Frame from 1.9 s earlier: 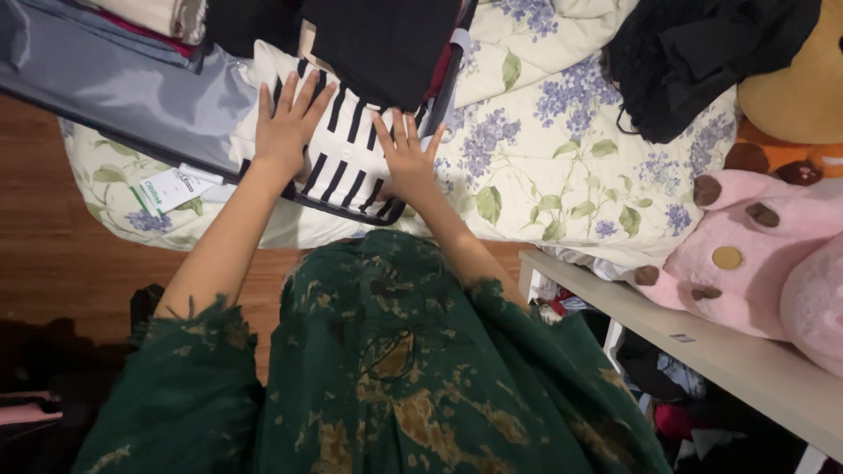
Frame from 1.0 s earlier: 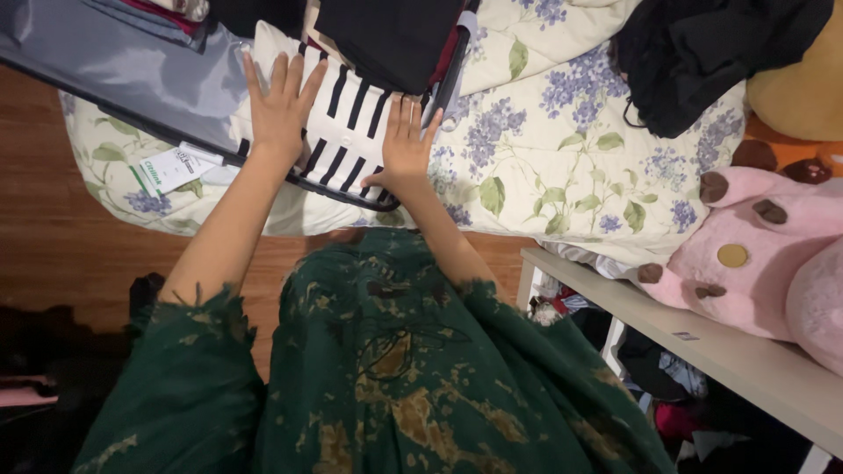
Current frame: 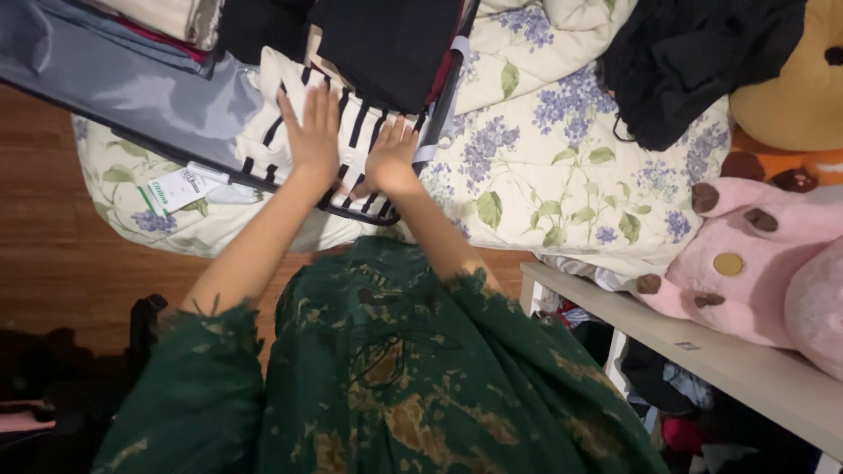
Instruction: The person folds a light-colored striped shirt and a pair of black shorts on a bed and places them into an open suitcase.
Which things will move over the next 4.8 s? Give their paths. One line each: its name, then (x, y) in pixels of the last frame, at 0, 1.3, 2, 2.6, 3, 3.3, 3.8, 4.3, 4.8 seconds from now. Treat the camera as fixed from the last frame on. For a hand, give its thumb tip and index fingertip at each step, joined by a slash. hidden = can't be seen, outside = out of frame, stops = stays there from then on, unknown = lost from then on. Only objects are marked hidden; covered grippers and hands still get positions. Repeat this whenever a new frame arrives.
black garment with thin straps: (692, 68) (692, 68) (692, 68) (692, 68) (747, 84) (722, 101) (597, 203) (624, 207) (648, 209)
left hand: (334, 154)/(334, 86) (339, 178)/(316, 86) (401, 197)/(366, 161) (497, 225)/(491, 185) (520, 242)/(508, 213) (512, 247)/(499, 220) (519, 200)/(514, 192) (556, 206)/(534, 183) (541, 184)/(523, 164)
right hand: (356, 199)/(393, 123) (387, 177)/(384, 133) (464, 235)/(473, 191) (605, 183)/(650, 153) (655, 112)/(738, 69) (625, 136)/(625, 121) (577, 198)/(561, 194) (573, 229)/(574, 213) (599, 238)/(608, 210)

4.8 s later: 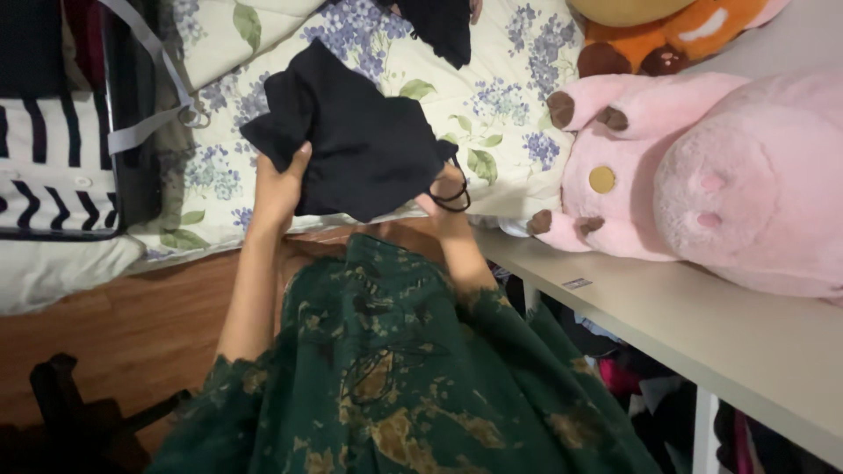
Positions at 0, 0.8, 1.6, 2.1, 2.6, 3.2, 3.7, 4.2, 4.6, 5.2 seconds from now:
black garment with thin straps: (349, 141) (336, 103) (314, 111) (307, 126) (304, 105) (313, 137) (359, 107) (358, 113) (357, 97) (356, 88)
left hand: (309, 145)/(296, 128) (309, 188)/(309, 178) (295, 172)/(290, 168) (275, 185)/(274, 194) (44, 119)/(61, 119) (29, 125)/outside (258, 164)/(235, 157) (251, 159)/(251, 163) (253, 157)/(258, 159) (188, 159)/(206, 143)
right hand: (410, 188)/(414, 156) (408, 133)/(411, 113) (315, 203)/(312, 189) (363, 141)/(376, 108) (552, 71)/(552, 49) (674, 30)/(689, 12) (422, 154)/(442, 155) (528, 134)/(517, 128) (503, 112)/(499, 104) (471, 108)/(484, 100)

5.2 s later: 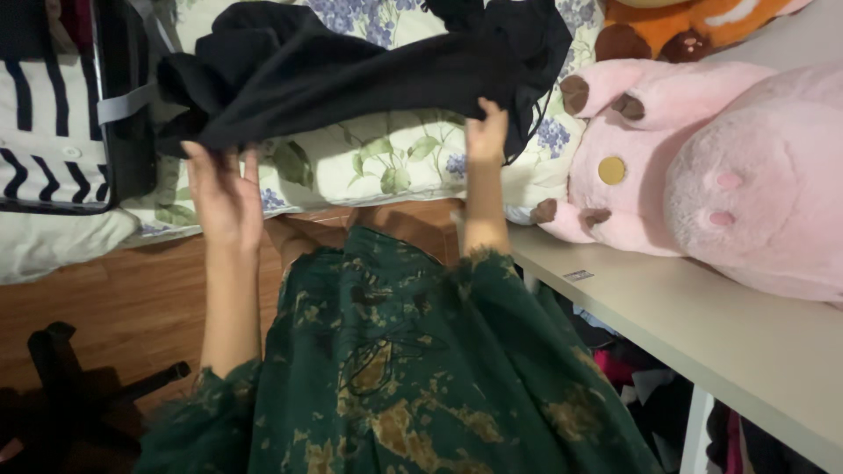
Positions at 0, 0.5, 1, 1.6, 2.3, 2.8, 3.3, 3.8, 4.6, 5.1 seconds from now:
black garment with thin straps: (362, 79) (444, 119) (415, 38) (367, 67) (382, 107) (383, 60) (370, 65) (370, 65) (365, 65) (364, 85)
left hand: (190, 153)/(208, 137) (233, 122)/(263, 108) outside (66, 86)/(74, 93) (205, 191)/(197, 203) (181, 15)/outside (288, 144)/(280, 126) (319, 143)/(315, 120) (311, 156)/(301, 124) (315, 189)/(309, 158)
right hand: (480, 102)/(494, 93) (704, 112)/(742, 81) (756, 9)/outside (618, 136)/(657, 102) (543, 173)/(567, 164) (568, 69)/(598, 67) (457, 130)/(461, 112) (406, 140)/(401, 115) (421, 155)/(431, 128) (427, 183)/(431, 159)

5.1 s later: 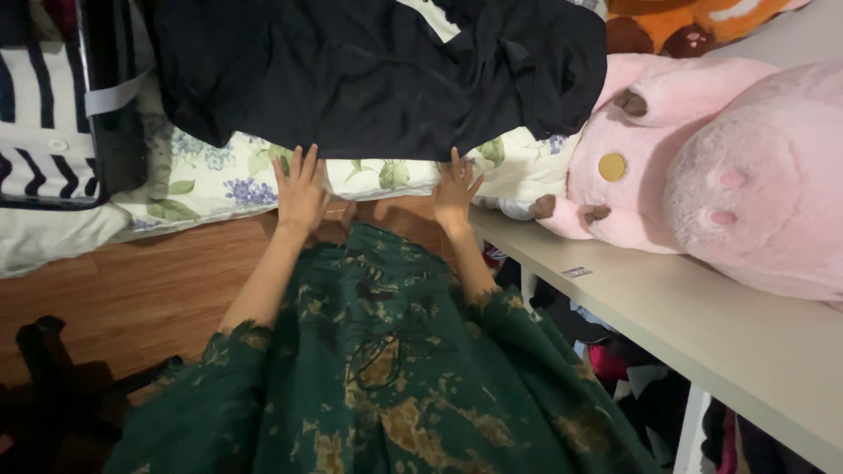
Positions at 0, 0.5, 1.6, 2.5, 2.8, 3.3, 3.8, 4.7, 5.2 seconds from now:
black garment with thin straps: (375, 86) (378, 90) (380, 84) (377, 98) (374, 97) (369, 103) (359, 111) (367, 99) (351, 103)
left hand: (324, 192)/(319, 160) (306, 150)/(305, 130) (303, 140)/(305, 139) (301, 146)/(305, 150) (309, 162)/(302, 151) (285, 169)/(284, 174) (312, 173)/(297, 152) (333, 80)/(331, 70) (358, 99)/(357, 63)
right hand: (437, 187)/(442, 163) (418, 179)/(413, 158) (424, 176)/(418, 161) (421, 185)/(417, 166) (423, 180)/(419, 161) (410, 193)/(410, 171) (465, 146)/(490, 113) (523, 52)/(528, 48) (498, 62)/(499, 59)

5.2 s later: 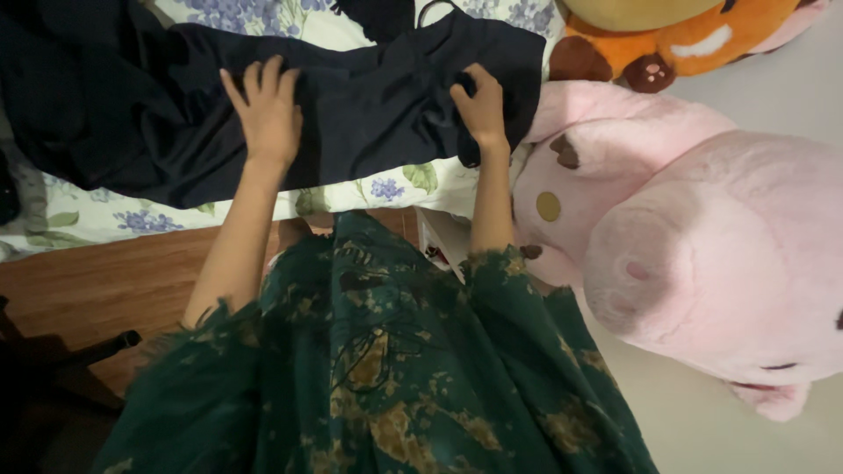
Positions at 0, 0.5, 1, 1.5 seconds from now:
black garment with thin straps: (290, 112) (269, 122) (272, 124) (287, 121)
left hand: (294, 111)/(291, 72) (309, 123)/(311, 113) (329, 130)/(326, 119) (322, 93)/(322, 66)
right hand: (463, 82)/(465, 78) (403, 75)/(417, 68) (466, 116)/(487, 118) (491, 91)/(519, 64)

